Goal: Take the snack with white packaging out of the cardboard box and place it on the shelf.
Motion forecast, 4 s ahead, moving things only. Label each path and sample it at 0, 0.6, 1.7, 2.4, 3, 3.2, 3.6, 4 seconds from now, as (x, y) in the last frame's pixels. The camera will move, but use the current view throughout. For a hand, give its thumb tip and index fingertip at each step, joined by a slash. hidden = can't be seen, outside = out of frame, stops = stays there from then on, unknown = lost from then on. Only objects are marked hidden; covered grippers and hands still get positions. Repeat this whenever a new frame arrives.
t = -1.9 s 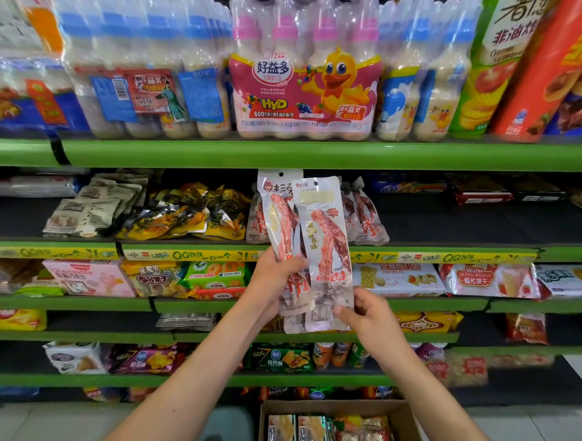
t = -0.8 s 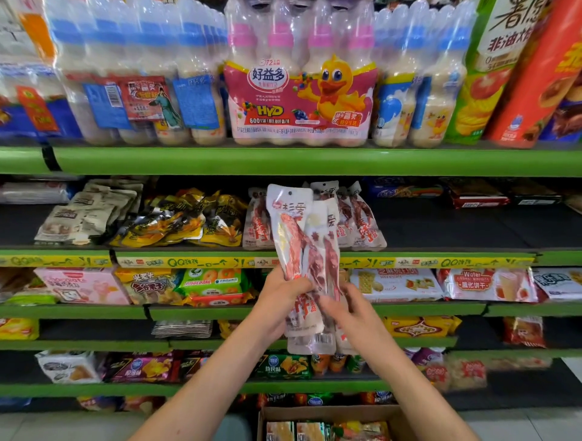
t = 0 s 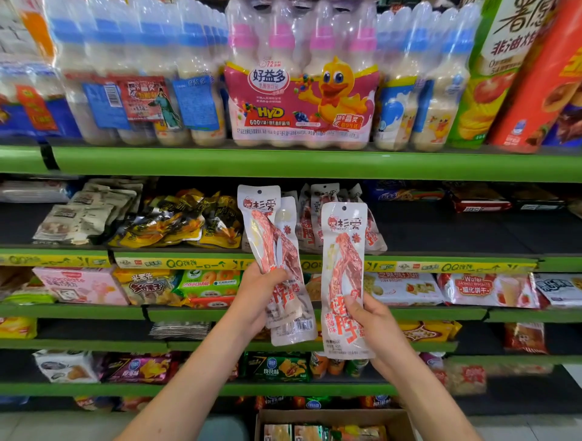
white duck-neck snack pouch: (345, 278) (350, 275) (299, 218) hidden hidden hidden hidden hidden
white duck-neck snack pouch: (267, 255) (264, 255) (237, 246) (280, 261) (316, 263) (306, 259) stops
white duck-neck snack pouch: (291, 273) (289, 273) (264, 264) (326, 275) (349, 289) (355, 266) stops
left hand: (292, 277)/(287, 260) (289, 277)/(285, 260) (263, 262)/(260, 249) (289, 271)/(290, 263) (325, 275)/(328, 266) (312, 268)/(315, 262) (309, 271)/(315, 260) (304, 271)/(314, 264)
right hand: (344, 296)/(335, 288) (353, 286)/(341, 287) (301, 225)/(299, 219) (335, 304)/(329, 275) (344, 287)/(335, 275) (364, 280)/(350, 271) stops

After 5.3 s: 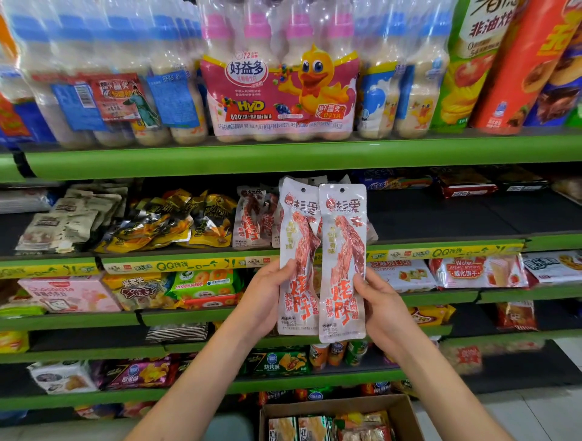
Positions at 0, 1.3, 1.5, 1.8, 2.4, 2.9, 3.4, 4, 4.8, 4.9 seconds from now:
white duck-neck snack pouch: (299, 256) (300, 258) (299, 258) (300, 260) (303, 263) (307, 261) (321, 267) (310, 252) (255, 207) (256, 205)
white duck-neck snack pouch: (343, 262) (349, 264) (348, 264) (346, 263) (350, 265) (351, 264) (337, 263) (333, 253) (340, 208) (341, 207)
left hand: (295, 263)/(307, 257) (301, 265)/(302, 239) (299, 265)/(301, 239) (294, 263)/(296, 242) (297, 262)/(301, 242) (303, 260)/(308, 244) (323, 254)/(323, 254) (314, 262)/(312, 240) (278, 216)/(264, 208) (279, 215)/(264, 207)
right hand: (350, 277)/(340, 261) (354, 278)/(346, 263) (352, 276)/(345, 261) (353, 276)/(343, 258) (365, 270)/(358, 259) (367, 265)/(346, 264) (341, 271)/(331, 255) (326, 272)/(327, 246) (321, 220)/(327, 210) (320, 219)/(326, 208)

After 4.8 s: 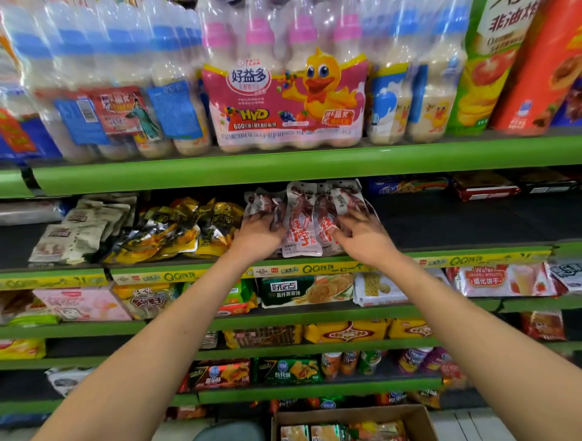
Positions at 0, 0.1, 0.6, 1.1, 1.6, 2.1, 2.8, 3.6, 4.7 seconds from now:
white duck-neck snack pouch: hidden hidden hidden hidden hidden outside outside (470, 388) (368, 304)
white duck-neck snack pouch: hidden hidden hidden hidden hidden hidden outside (409, 382) (345, 365)
white duck-neck snack pouch: hidden hidden hidden hidden hidden outside outside (417, 312) (326, 237)
left hand: (286, 224)/(272, 215) (287, 223)/(272, 214) (344, 300)/(344, 293) (363, 438)/outside outside outside outside (430, 366)/(424, 352) (359, 302)/(358, 285)
right hand: (331, 228)/(337, 217) (330, 226)/(336, 214) (363, 301)/(360, 287) outside outside outside outside (453, 403)/(464, 366) (353, 331)/(376, 276)

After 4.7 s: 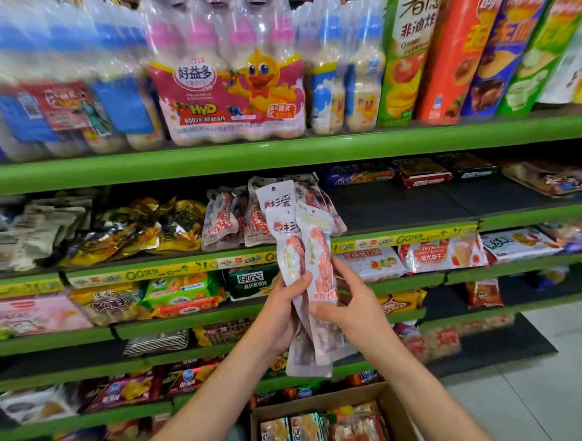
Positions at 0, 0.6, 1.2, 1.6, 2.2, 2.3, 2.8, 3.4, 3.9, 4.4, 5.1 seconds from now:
white duck-neck snack pouch: (320, 277) (344, 267) (350, 270) (354, 266) (356, 266) (356, 265) (342, 278) (339, 276) (334, 276) (318, 274) (305, 210)
white duck-neck snack pouch: (291, 268) (285, 274) (268, 270) (271, 268) (273, 267) (273, 266) (277, 268) (278, 270) (278, 271) (287, 265) (223, 257)
white duck-neck snack pouch: (305, 336) (298, 289) (277, 286) (281, 281) (282, 281) (283, 280) (286, 283) (287, 284) (287, 286) (298, 295) (237, 276)
white duck-neck snack pouch: (282, 223) (256, 219) (241, 211) (244, 209) (248, 206) (248, 206) (255, 206) (257, 207) (258, 208) (265, 203) (179, 207)
left hand: (313, 278)/(315, 265) (306, 278)/(297, 263) (284, 272)/(275, 255) (288, 267)/(281, 253) (290, 266)/(283, 255) (289, 266)/(284, 255) (293, 269)/(288, 257) (296, 271)/(291, 257) (297, 273)/(293, 257) (309, 278)/(303, 258) (238, 253)/(232, 245)
right hand: (309, 303)/(325, 252) (341, 285)/(334, 262) (353, 274)/(336, 269) (365, 252)/(338, 256) (368, 256)/(339, 255) (367, 257)/(338, 255) (329, 291)/(334, 254) (333, 276)/(332, 249) (336, 274)/(331, 255) (306, 279)/(320, 262) (309, 215)/(303, 217)

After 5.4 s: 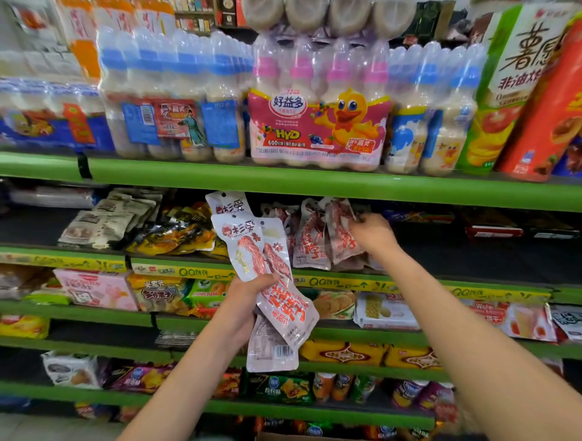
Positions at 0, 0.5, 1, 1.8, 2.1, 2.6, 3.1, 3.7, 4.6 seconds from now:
white duck-neck snack pouch: (265, 277) (274, 276) (298, 280) (337, 283) (337, 286) (338, 283) (339, 283) (362, 283) (362, 284)
white duck-neck snack pouch: (273, 298) (281, 294) (294, 316) (299, 290) (298, 292) (299, 290) (307, 291) (299, 285) (302, 285)
white duck-neck snack pouch: (233, 216) (245, 215) (269, 221) (276, 231) (275, 231) (275, 230) (283, 231) (271, 228) (273, 227)
left hand: (281, 277)/(273, 264) (291, 273)/(284, 263) (304, 280)/(303, 269) (317, 289)/(308, 262) (317, 291)/(309, 263) (317, 288)/(309, 260) (324, 290)/(320, 263) (314, 280)/(305, 252) (317, 281)/(305, 252)
right hand: (346, 219)/(349, 230) (338, 248)/(341, 233) (301, 321)/(313, 292) (337, 332)/(335, 293) (339, 341)/(332, 294) (341, 338)/(336, 288) (313, 325)/(338, 281) (367, 324)/(356, 301) (368, 321)/(355, 299)

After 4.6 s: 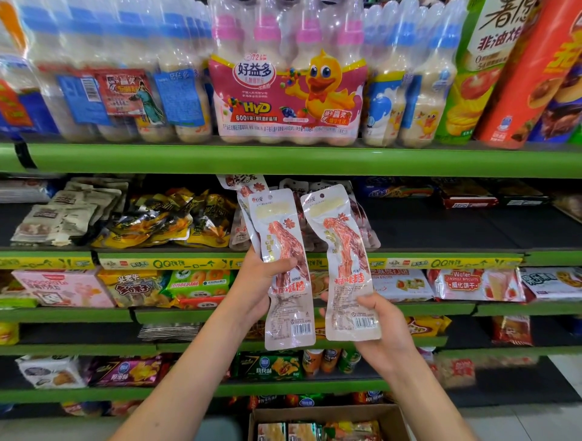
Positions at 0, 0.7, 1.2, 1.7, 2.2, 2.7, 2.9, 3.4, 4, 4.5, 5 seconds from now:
white duck-neck snack pouch: (345, 263) (336, 253) (290, 215) (275, 209) stops
white duck-neck snack pouch: (284, 269) (256, 265) (221, 266) (230, 260) (294, 292) (324, 268) (342, 283) (351, 282) stops
white duck-neck snack pouch: (249, 211) (217, 210) (173, 208) (184, 208) (265, 232) (292, 256) (294, 261) (301, 277) (303, 278) stops
left hand: (299, 264)/(285, 235) (269, 255)/(260, 234) (233, 256)/(225, 235) (241, 248)/(233, 229) (291, 262)/(295, 257) (314, 278)/(315, 267) (306, 283)/(309, 277) (300, 286)/(309, 273) (291, 276)/(301, 268) (288, 273)/(305, 274) (292, 271)/(305, 273)
right hand: (352, 300)/(338, 278) (345, 283)/(337, 257) (279, 198)/(276, 188) (264, 219)/(264, 212) (310, 297)/(309, 297) (307, 307)/(315, 270) (335, 301)/(329, 285) (350, 295)/(340, 284) (361, 286)/(343, 281) (364, 284)/(345, 279) (366, 283)/(346, 281)

